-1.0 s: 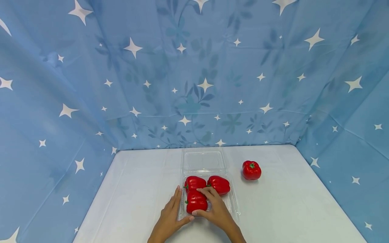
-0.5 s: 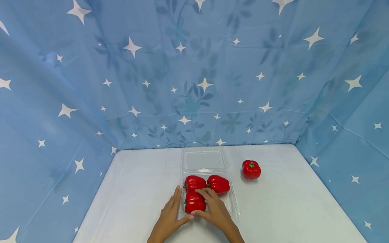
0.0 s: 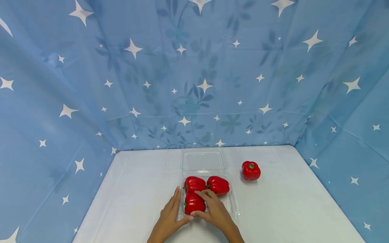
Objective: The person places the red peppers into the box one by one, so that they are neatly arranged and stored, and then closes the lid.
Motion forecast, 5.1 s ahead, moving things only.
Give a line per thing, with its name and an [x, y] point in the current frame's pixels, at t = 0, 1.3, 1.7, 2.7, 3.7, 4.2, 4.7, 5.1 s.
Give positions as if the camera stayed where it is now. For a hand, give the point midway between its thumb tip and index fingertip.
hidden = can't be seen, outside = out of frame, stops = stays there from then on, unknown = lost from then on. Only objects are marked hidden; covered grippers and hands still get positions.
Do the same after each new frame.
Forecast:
right hand: [196, 203] [199, 202] [198, 202] [201, 203] [226, 181] [251, 176] stops

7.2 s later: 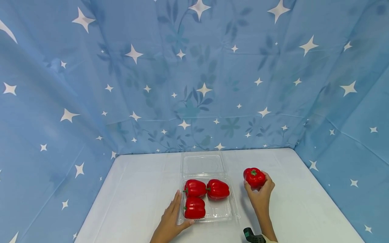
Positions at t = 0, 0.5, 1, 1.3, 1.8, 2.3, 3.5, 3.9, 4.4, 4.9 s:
red bell pepper: [255, 178] [248, 179] [242, 179] [240, 180] [234, 182] [225, 191] [222, 204] stops
right hand: [257, 180] [252, 181] [246, 179] [246, 180] [239, 183] [228, 191] [221, 205] stops

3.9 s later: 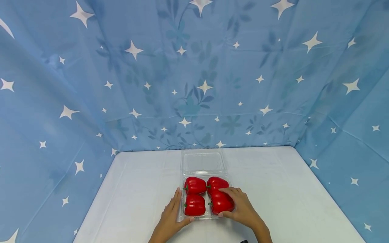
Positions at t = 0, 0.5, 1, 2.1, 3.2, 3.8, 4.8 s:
right hand: [221, 203] [222, 201] [223, 201] [224, 200] [226, 196] [229, 184] [234, 168]

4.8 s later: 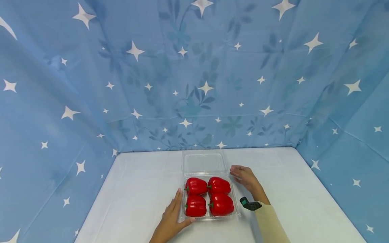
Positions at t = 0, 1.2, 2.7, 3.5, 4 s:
clear plastic hinged box lid: [205, 163] [205, 161] [209, 170] [208, 194] [209, 195]
right hand: [235, 169] [233, 164] [240, 173] [237, 181] [237, 183]

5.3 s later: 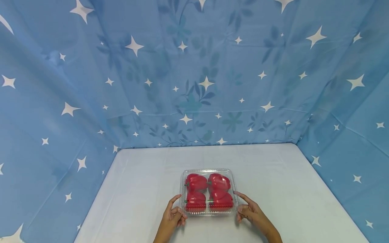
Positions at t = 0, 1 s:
right hand: [239, 201] [241, 213]

